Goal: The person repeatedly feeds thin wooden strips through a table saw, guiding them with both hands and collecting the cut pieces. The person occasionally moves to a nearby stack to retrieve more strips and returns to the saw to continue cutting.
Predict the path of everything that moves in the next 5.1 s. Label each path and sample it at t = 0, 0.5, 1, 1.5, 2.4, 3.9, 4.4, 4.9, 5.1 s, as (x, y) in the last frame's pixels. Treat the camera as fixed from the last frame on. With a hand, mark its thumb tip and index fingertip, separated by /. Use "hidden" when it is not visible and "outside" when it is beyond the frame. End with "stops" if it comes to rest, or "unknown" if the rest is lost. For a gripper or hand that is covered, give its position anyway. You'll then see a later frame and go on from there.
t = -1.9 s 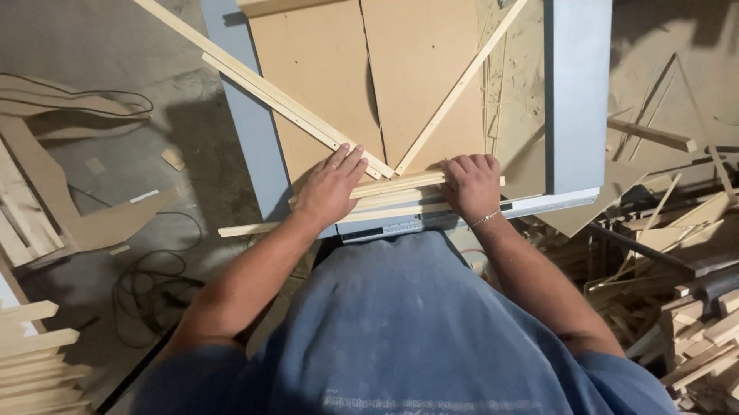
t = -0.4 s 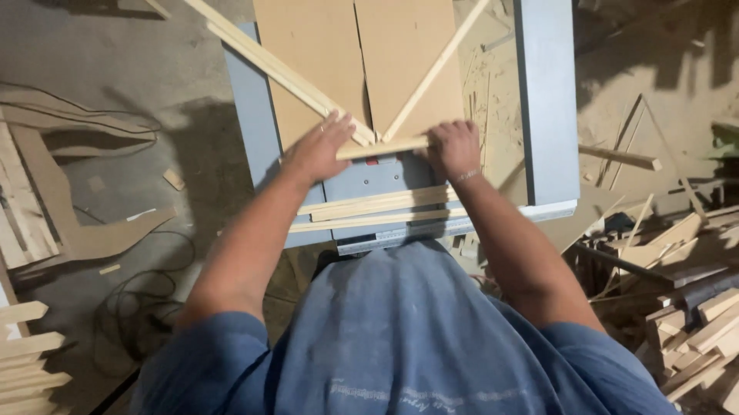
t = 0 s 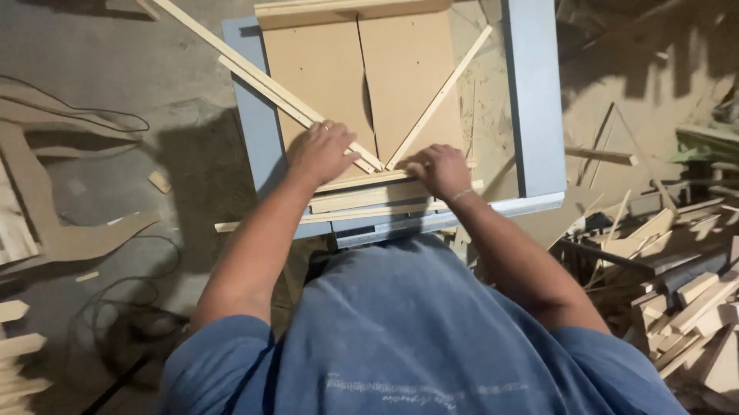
long thin wooden strip: (266, 83) (275, 90) (243, 172) (234, 246) (278, 245) (351, 211) stops
long thin wooden strip: (341, 214) (341, 214) (341, 214) (341, 214) (321, 119) (508, 68) (473, 67) (456, 66) (450, 70)
left hand: (358, 157)/(354, 141) (330, 134)/(323, 135) (316, 209)/(318, 208) (333, 237)/(331, 239) (369, 235)/(370, 221) (389, 173)/(384, 179) (390, 159)/(384, 167) (378, 161)/(386, 168) (376, 157)/(380, 165)
right hand: (403, 166)/(410, 163) (370, 174)/(377, 168) (369, 170)/(376, 165) (494, 112)/(495, 106) (437, 201)/(434, 187) (509, 104)/(533, 88) (473, 61)/(476, 71) (424, 91)/(422, 81) (416, 108)/(407, 98)

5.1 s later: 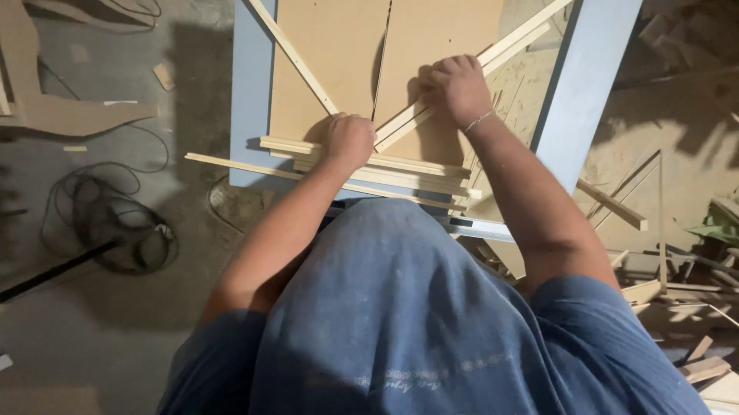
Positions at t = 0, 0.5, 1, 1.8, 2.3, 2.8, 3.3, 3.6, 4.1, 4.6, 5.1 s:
wooden miter sled with V-shaped guides: (379, 63) (379, 63) (379, 63) (375, 68) (377, 64) (380, 60) (382, 59) (384, 46) (385, 28) (385, 32) (381, 76)
long thin wooden strip: (483, 61) (474, 68) (475, 69) (461, 67) (462, 60) (466, 58) (460, 57) (464, 44) (460, 18) (454, 19) (469, 77)
left hand: (368, 134)/(369, 144) (368, 154)/(364, 142) (368, 169)/(362, 136) (329, 160)/(318, 146) (328, 159)/(320, 148) (327, 159)/(320, 150) (330, 158)/(321, 144) (336, 141)/(323, 125) (339, 120)/(322, 106) (344, 111)/(326, 96) (338, 173)/(322, 157)
right hand: (429, 94)/(423, 79) (429, 94)/(430, 89) (424, 104)/(420, 99) (409, 115)/(404, 109) (400, 117)/(409, 119) (398, 125)/(404, 126) (406, 119)/(408, 118) (411, 112)/(404, 95) (412, 75)/(406, 73) (412, 68)/(402, 65) (398, 128)/(397, 122)

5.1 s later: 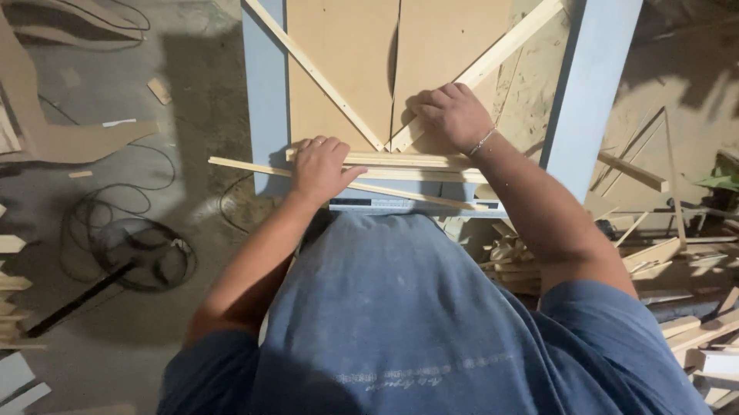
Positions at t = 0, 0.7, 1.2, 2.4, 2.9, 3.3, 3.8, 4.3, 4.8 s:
long thin wooden strip: (491, 55) (508, 52) (591, 78) (525, 175) (381, 206) (353, 174) (359, 179) (360, 176) (365, 173)
left hand: (362, 168)/(345, 154) (396, 149)/(382, 139) (395, 154)/(393, 150) (440, 259)/(441, 240) (231, 194)/(235, 190) (214, 160)/(203, 142) (228, 162)/(228, 167) (228, 169)/(227, 164) (254, 187)/(245, 172)
right hand: (420, 116)/(418, 110) (449, 106)/(457, 110) (569, 163)/(600, 164) (466, 225)/(464, 226) (401, 228)/(400, 219) (415, 204)/(413, 199) (423, 203)/(424, 197) (426, 199)/(425, 196) (480, 171)/(501, 160)

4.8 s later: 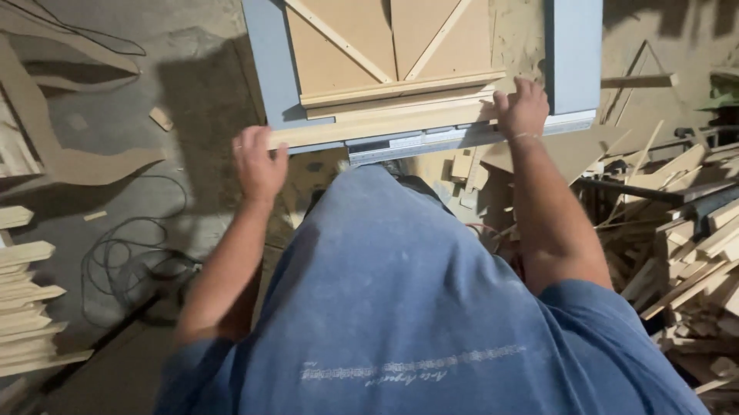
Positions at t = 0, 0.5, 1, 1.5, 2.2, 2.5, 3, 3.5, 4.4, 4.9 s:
wooden miter sled with V-shaped guides: (390, 32) (390, 32) (390, 32) (390, 32) (390, 32) (390, 32) (390, 32) (384, 14) (384, 14) outside
long thin wooden strip: (381, 129) (378, 141) stops
short thin wooden strip: (416, 112) (420, 111) (399, 49) outside (296, 7) (287, 14) outside outside outside outside
left hand: (282, 145)/(271, 129) (340, 145)/(336, 135) (416, 91)/(409, 69) outside (312, 23)/outside (334, 52)/(327, 43) (350, 21)/(343, 20) (351, 36)/(347, 29) (357, 39)/(351, 23) (353, 15)/outside
right hand: (495, 93)/(513, 79) (499, 97)/(498, 97) (501, 58)/(499, 68) (477, 42)/(459, 36) (389, 75)/(388, 76) (382, 76)/(382, 79) (411, 57)/(413, 63) (431, 79)/(442, 61) (452, 59)/(443, 50) (447, 41)/(441, 28)

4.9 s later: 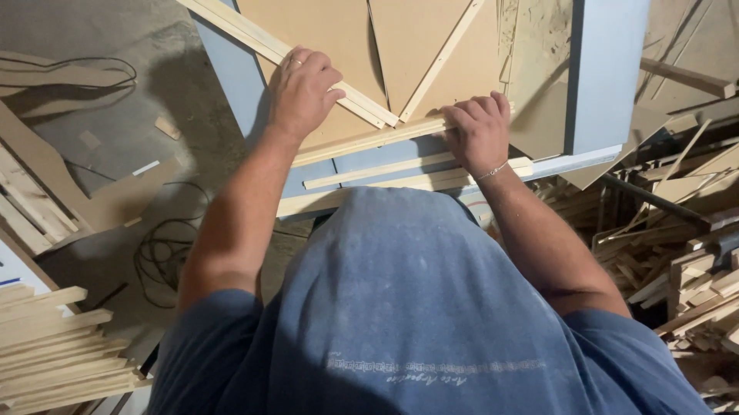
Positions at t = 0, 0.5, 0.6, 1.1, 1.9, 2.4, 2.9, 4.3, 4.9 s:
wooden miter sled with V-shaped guides: (379, 48) (376, 27) (375, 24) (372, 13) (374, 73) (382, 75) stops
short thin wooden strip: (286, 53) (284, 30) (282, 25) (278, 10) (291, 70) (271, 180) (318, 219) (341, 200) (345, 200)
short thin wooden strip: (393, 168) (393, 168) (393, 168) (393, 168) (393, 168) (393, 168) (393, 168) (398, 157) (583, 74)
left hand: (344, 94)/(337, 80) (338, 72)/(329, 59) (337, 70)/(329, 57) (333, 59)/(326, 45) (343, 121)/(341, 119) (308, 208)/(306, 203) (358, 233)/(350, 228) (391, 201)/(390, 198) (404, 208)/(399, 197)
right hand: (450, 121)/(443, 111) (440, 104)/(440, 94) (427, 105)/(438, 91) (430, 96)/(438, 84) (429, 161)/(437, 150) (384, 151)/(393, 141) (395, 150)/(400, 154) (505, 166)/(505, 160) (536, 189)/(528, 186)

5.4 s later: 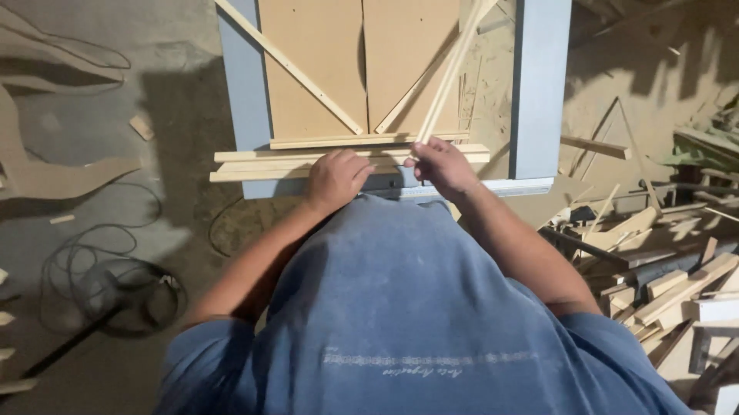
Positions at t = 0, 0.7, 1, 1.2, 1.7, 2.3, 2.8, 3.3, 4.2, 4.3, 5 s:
short thin wooden strip: (453, 67) (428, 57) (431, 46) (434, 52) (435, 62) (379, 74) (291, 93) (457, 57) (440, 53) (431, 59) (434, 59)
left hand: (373, 168)/(366, 165) (364, 131)/(364, 139) (370, 113)/(364, 129) (354, 109)/(350, 121) (316, 128)/(317, 130) (358, 130)/(357, 136) (378, 137)/(362, 143) (355, 141)/(354, 155) (327, 140)/(327, 144) (326, 134)/(327, 138) (381, 148)/(375, 127)
right hand: (417, 146)/(414, 149) (399, 115)/(397, 102) (412, 83)/(402, 70) (412, 69)/(407, 67) (416, 77)/(405, 69) (394, 56)/(405, 49) (365, 106)/(362, 92) (409, 105)/(404, 91) (413, 84)/(394, 86) (411, 85)/(396, 86) (396, 92)/(396, 97)

